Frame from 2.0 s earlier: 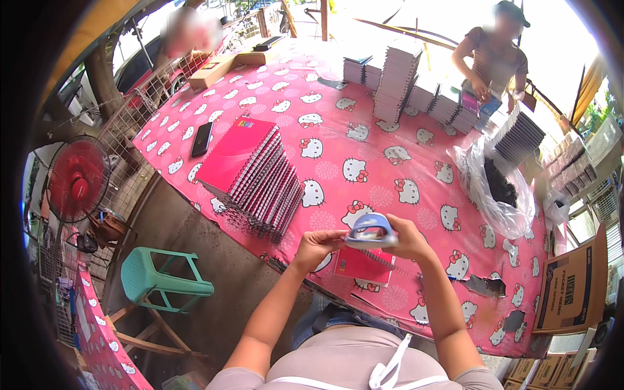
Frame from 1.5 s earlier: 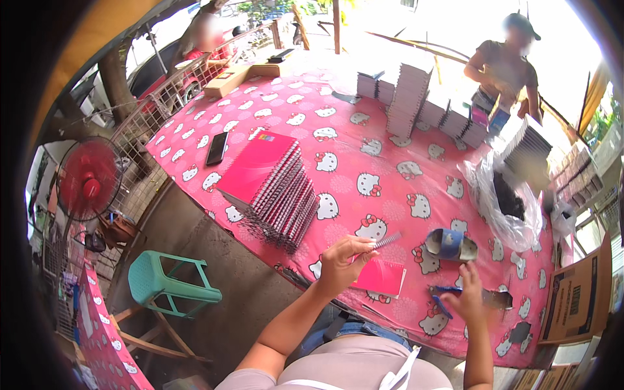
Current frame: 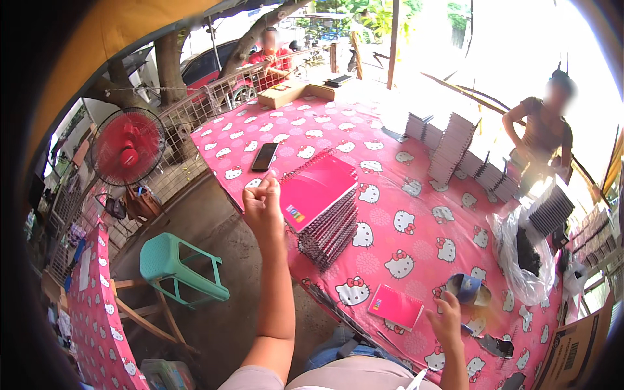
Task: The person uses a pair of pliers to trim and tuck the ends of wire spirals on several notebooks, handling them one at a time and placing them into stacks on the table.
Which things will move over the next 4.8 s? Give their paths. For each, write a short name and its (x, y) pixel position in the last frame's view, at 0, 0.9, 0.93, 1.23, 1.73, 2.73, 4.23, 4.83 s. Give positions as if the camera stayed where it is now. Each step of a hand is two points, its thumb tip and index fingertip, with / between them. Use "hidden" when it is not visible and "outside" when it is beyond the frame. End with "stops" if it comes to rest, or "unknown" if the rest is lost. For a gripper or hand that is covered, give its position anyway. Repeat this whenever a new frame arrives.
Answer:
pink spiral notebook: (396, 306) (400, 304) (397, 303) (404, 304) (409, 301) (422, 291) (413, 296) (414, 299)
left hand: (270, 179)/(264, 191) (389, 294)/(382, 262) (388, 298)/(382, 265) (390, 304)/(389, 274) (392, 302)/(398, 273) (409, 303)/(419, 290) (411, 306)/(417, 298) (412, 304)/(413, 298)
right hand: (425, 313)/(436, 300) (400, 324)/(414, 302) (399, 323)/(414, 300) (398, 325)/(417, 299) (401, 314)/(425, 299) (512, 331)/(517, 331) (419, 307)/(428, 300) (420, 302)/(426, 302)

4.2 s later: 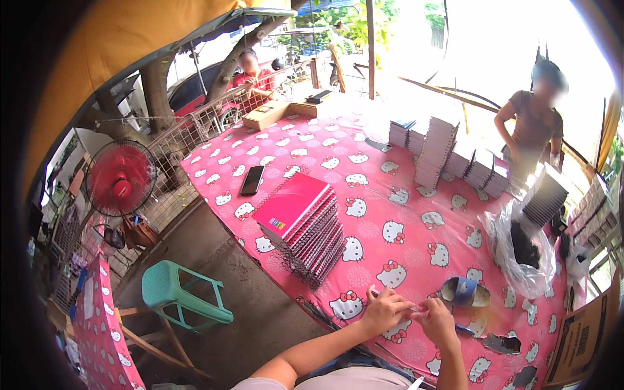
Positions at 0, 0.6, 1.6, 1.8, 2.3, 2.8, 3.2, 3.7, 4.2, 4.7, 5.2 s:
blue slide sandal: (465, 293) (465, 293) (475, 279) (433, 309) (446, 301) (419, 298) (422, 293) (408, 286) (485, 290) stops
blue-handled pliers: (463, 331) (463, 331) (463, 331) (463, 331) (463, 331) (463, 331) (463, 331) (463, 331) (463, 331) (417, 318) (414, 322)
pink spiral notebook: (402, 306) (403, 308) (397, 308) (403, 310) (402, 312) (405, 313) (402, 310) (400, 310) (407, 310) (412, 284) (399, 275)
black wire spiral coil: hidden hidden hidden hidden (407, 311) (417, 320) (412, 316) (404, 310) (412, 303) (415, 283) (402, 274)
left hand: (407, 314)/(412, 305) (407, 312)/(409, 306) (400, 317)/(405, 307) (404, 318)/(406, 308) (399, 308)/(400, 297) (397, 304)/(401, 289) (387, 304)/(393, 289) (384, 296)/(389, 287) (392, 299)/(393, 291) (400, 299)/(396, 296) (388, 292)/(384, 289)
right hand: (414, 314)/(423, 307) (415, 309)/(421, 309) (470, 296)/(475, 288) (440, 317)/(440, 302) (432, 315)/(433, 299) (425, 312)/(426, 295) (422, 309)/(422, 287) (417, 300)/(417, 279) (477, 317)/(491, 304) (414, 332)/(429, 309) (413, 334)/(421, 318)

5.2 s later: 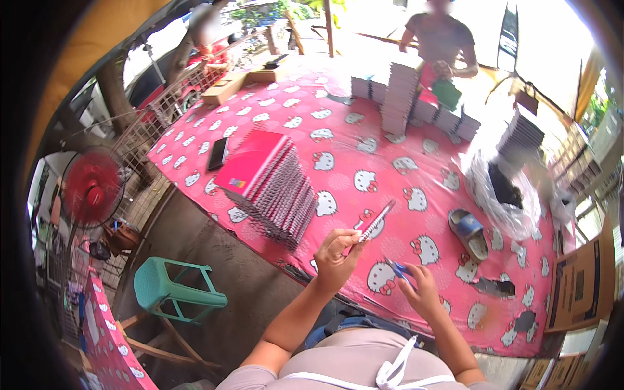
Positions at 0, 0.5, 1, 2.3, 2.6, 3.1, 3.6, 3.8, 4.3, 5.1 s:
pink spiral notebook: (374, 223) (284, 158) (256, 167) (288, 168) (326, 155) (338, 144) (348, 137) (349, 133) (353, 129) (353, 129)
stack of pink spiral notebooks: (274, 194) (274, 194) (274, 194) (303, 196) (334, 183) (351, 166) (347, 163) (348, 161) (355, 161) (355, 161)
black wire spiral coil: (376, 221) (311, 179) (274, 178) (309, 176) (347, 163) (357, 150) (365, 149) (366, 145) (372, 139) (372, 139)
left hand: (365, 242)/(360, 240) (190, 195)/(194, 174) (197, 170)/(214, 163) (274, 184)/(290, 185) (307, 174)/(319, 177) (314, 126)/(334, 128) (316, 120)/(344, 116) (307, 110)/(338, 100) (207, 129)/(266, 92) outside
right hand: (400, 285)/(406, 267) (306, 148)/(305, 124) (296, 157)/(311, 136) (328, 203)/(324, 213) (356, 196)/(353, 205) (364, 194)/(387, 174) (338, 203)/(351, 158) (343, 202)/(358, 155) (396, 256)/(409, 229) (400, 293)/(411, 269)

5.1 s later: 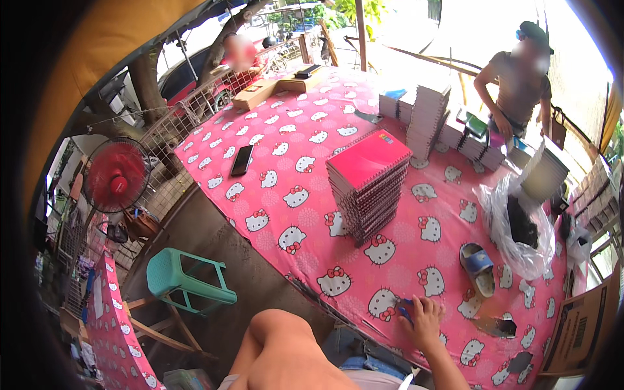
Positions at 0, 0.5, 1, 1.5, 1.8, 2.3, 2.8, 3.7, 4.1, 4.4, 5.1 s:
blue-handled pliers: (405, 310) (420, 274) (390, 209) (391, 209) (390, 209) (396, 218) (395, 218) (389, 219) (390, 221) (391, 229) (389, 229)
left hand: outside (192, 381)/outside (358, 203)/(351, 194) (359, 204)/(353, 197) (358, 203)/(353, 195) (353, 200)/(342, 197) (355, 207)/(343, 198) (357, 210)/(346, 197) (356, 212)/(343, 197) (354, 211)/(340, 197) (358, 214)/(350, 199)
right hand: (401, 320)/(415, 297) (407, 280)/(420, 266) (377, 221)/(393, 195) (380, 220)/(394, 195) (378, 219)/(396, 197) (379, 225)/(413, 215) (377, 224)/(411, 214) (373, 224)/(406, 219) (374, 227)/(405, 216) (375, 234)/(405, 227) (375, 232)/(401, 230)

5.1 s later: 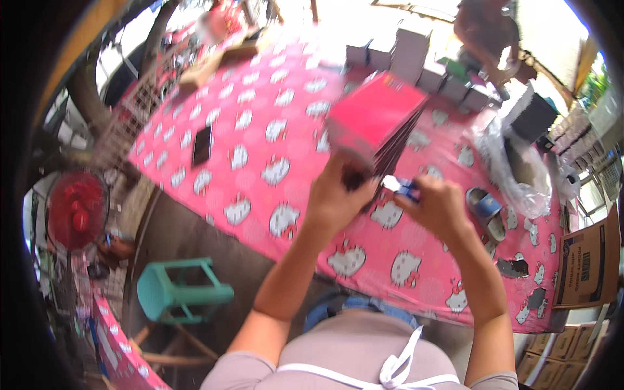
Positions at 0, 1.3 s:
blue-handled pliers: (403, 188) (431, 229)
left hand: (374, 179)/(360, 162) (263, 283)/(267, 271)
right hand: (394, 196)/(421, 189) (426, 235)/(431, 219)

